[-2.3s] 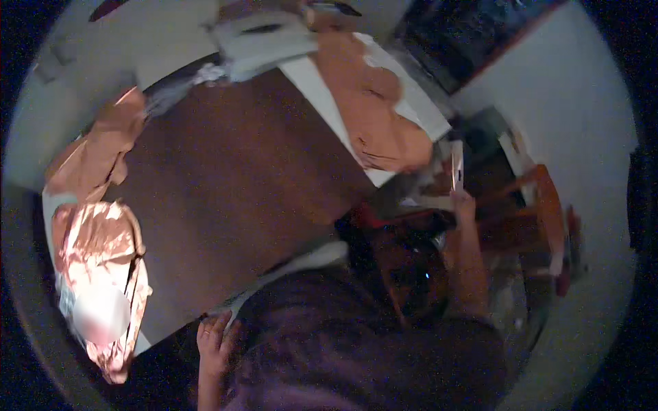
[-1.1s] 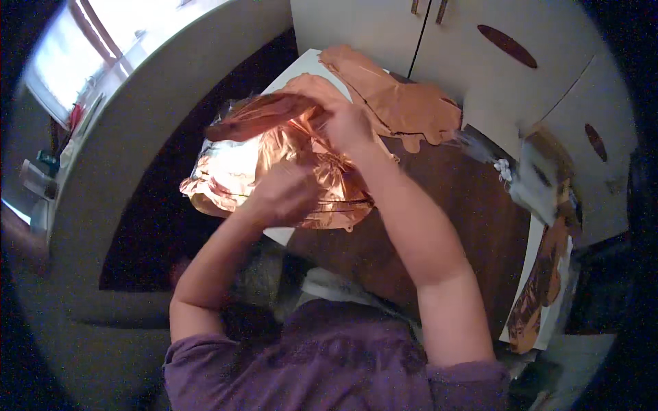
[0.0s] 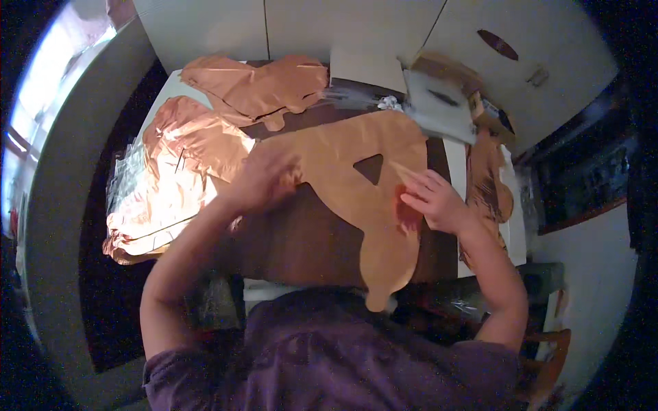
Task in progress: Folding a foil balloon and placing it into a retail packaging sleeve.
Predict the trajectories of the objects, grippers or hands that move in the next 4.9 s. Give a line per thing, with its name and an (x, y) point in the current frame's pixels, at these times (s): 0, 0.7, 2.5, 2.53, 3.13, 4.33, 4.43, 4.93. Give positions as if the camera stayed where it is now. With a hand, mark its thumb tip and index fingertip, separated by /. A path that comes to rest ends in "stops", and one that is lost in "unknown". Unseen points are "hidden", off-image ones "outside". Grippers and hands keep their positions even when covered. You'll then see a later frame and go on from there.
rose-gold letter A foil balloon: (355, 193) (356, 223) (298, 243) stops
rose-gold triangular foil balloon: (485, 185) (485, 185) (482, 203) (457, 200) (359, 208) (365, 210) stops
rose-gold lobed letter foil balloon: (257, 90) (257, 90) (257, 90) (257, 90) (257, 90) (254, 81) (255, 82) (271, 82)
left hand: (284, 183)/(288, 155) (341, 185)/(349, 164) (358, 198)/(367, 171) (336, 203)/(345, 176) (301, 232)/(305, 200) (265, 115)/(266, 104) (272, 115)/(272, 103) (263, 79)/(257, 75)
right hand: (423, 207)/(407, 196) (433, 209)/(434, 197) (486, 167)/(483, 155) (459, 160)/(458, 151) (358, 158)/(366, 146) (294, 98)/(296, 98) (285, 93)/(289, 93) (298, 72)/(301, 69)

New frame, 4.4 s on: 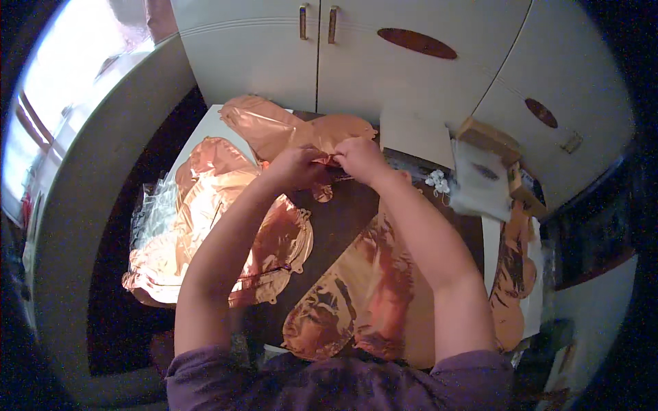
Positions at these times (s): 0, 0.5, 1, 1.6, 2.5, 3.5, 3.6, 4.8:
rose-gold lobed letter foil balloon: (303, 139) (321, 143) (301, 134) (307, 148) (298, 151) (298, 148) (300, 148) (303, 105)
left hand: (318, 178)/(319, 164) (313, 140)/(307, 133) (280, 108)/(272, 101) (310, 144)/(310, 142) (318, 165)/(317, 161) (318, 171)/(319, 160) (322, 174)/(323, 163) (317, 178)/(298, 149)
right hand: (334, 157)/(338, 157) (351, 138)/(353, 134) (336, 164)/(341, 154) (333, 193)/(328, 185) (329, 190)/(323, 183) (326, 162)/(327, 161) (329, 159)/(330, 158) (344, 94)/(355, 102)

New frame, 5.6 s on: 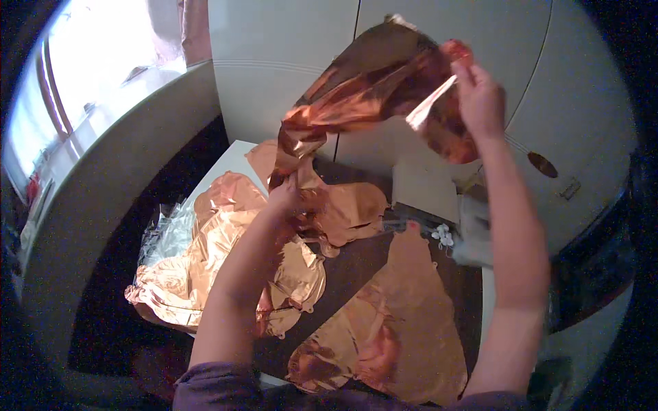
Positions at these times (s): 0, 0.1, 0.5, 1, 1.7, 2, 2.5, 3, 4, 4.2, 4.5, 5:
rose-gold lobed letter foil balloon: (380, 82) (388, 61) (506, 115) (493, 222) (501, 249) (491, 280) (397, 316) (393, 324) stops
left hand: (312, 200)/(291, 170) (308, 200)/(293, 172) (302, 177)/(292, 167) (364, 232)/(360, 180) (461, 265)/(467, 256) (444, 234)/(451, 227) (364, 277)/(372, 262) (359, 321)/(369, 301) (359, 344)/(370, 332) (360, 342)/(372, 330) (361, 341)/(370, 330) (361, 334)/(370, 322)
right hand: (450, 60)/(457, 72) (480, 48)/(485, 58) (568, 100)/(566, 101) (566, 232)/(569, 223) (587, 255)/(587, 253) (553, 355)/(560, 345) (414, 391)/(413, 387) (412, 392)/(411, 385) (403, 395)/(406, 386) (403, 394)/(407, 385) (401, 393)/(403, 383) (395, 396)/(397, 386)

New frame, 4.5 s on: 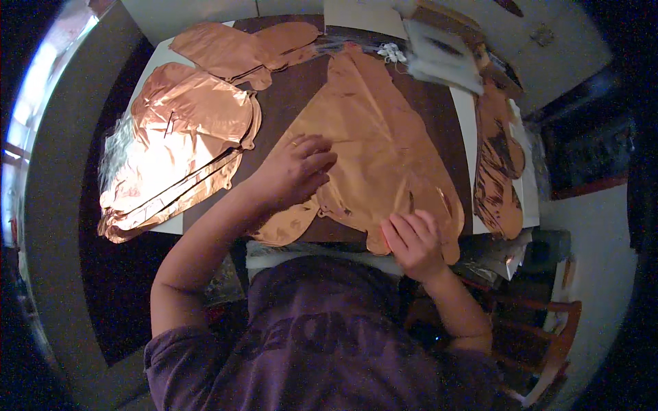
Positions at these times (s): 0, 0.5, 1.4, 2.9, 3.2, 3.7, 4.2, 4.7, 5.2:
rose-gold lobed letter foil balloon: (357, 159) (357, 159) (357, 159) (377, 174) (381, 179) (367, 168) (360, 167) stops
left hand: (324, 175)/(331, 159) (320, 164)/(326, 146) (354, 158)/(363, 140) (373, 193)/(386, 177) (374, 193)/(393, 170) (367, 194)/(391, 166) (370, 188)/(396, 163) (362, 197)/(393, 166) (365, 190)/(393, 165)
right hand: (388, 237)/(387, 223) (383, 242)/(381, 228) (381, 244)/(379, 228) (425, 231)/(422, 231) (428, 229)/(433, 229) (375, 243)/(379, 231) (409, 205)/(409, 186) unknown

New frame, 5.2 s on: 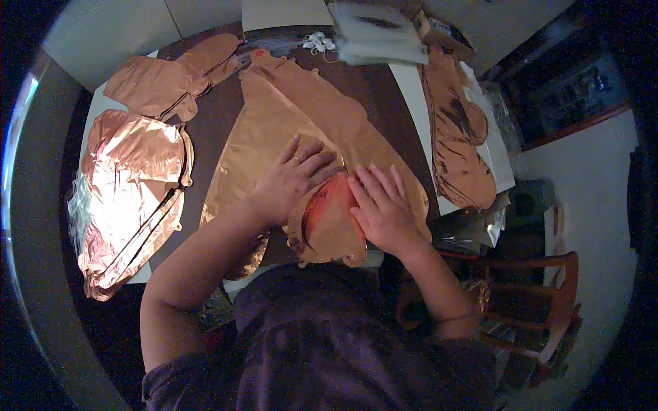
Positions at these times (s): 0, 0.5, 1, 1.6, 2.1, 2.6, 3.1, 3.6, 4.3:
rose-gold lobed letter foil balloon: (311, 170) (309, 170) (311, 167) (307, 166) (308, 165) (305, 163) (300, 156) (303, 150) (301, 149)
left hand: (315, 196)/(338, 163) (320, 176)/(331, 153) (334, 204)/(349, 173) (333, 205)/(348, 177) (334, 207)/(348, 182) (323, 190)/(330, 157) (314, 203)/(300, 163) stops
right hand: (351, 211)/(353, 179) (349, 213)/(350, 178) (351, 220)/(352, 188) (363, 258)/(361, 227) (358, 217)/(357, 195) (355, 218)/(355, 193) (358, 183)/(363, 164) (347, 121)/(361, 115) (347, 104)/(343, 90)

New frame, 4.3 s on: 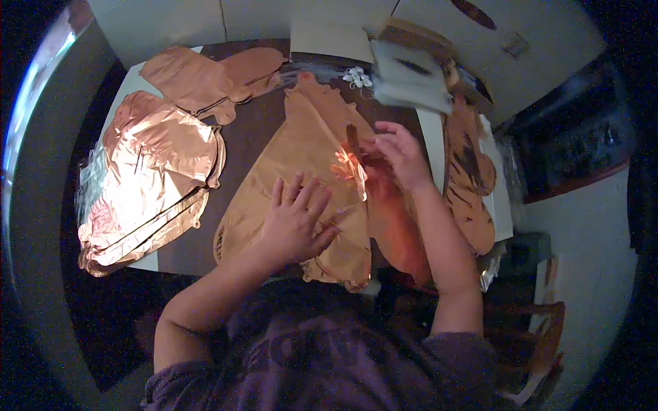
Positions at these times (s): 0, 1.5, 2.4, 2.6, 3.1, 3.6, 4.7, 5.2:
rose-gold letter A foil balloon: (393, 221) (393, 221) (393, 221) (393, 221) (393, 221) (393, 221) (396, 228) (339, 235)
rose-gold lobed letter foil balloon: (324, 175) (330, 176) (319, 178) (318, 180) (316, 183) (319, 183) (322, 185) (313, 146)
left hand: (333, 229)/(326, 191) (333, 231)/(326, 191) (272, 230)/(270, 192) (273, 233)/(270, 193) (271, 232)/(270, 191) (294, 212)/(288, 169) (333, 215)/(333, 169) (319, 204)/(333, 164)
right hand: (375, 141)/(372, 127) (354, 166)/(349, 141) (354, 168)/(350, 140) (356, 169)/(353, 141) (354, 169)/(351, 141) (353, 168)/(349, 142) (397, 230)/(407, 232) (349, 190)/(354, 161)

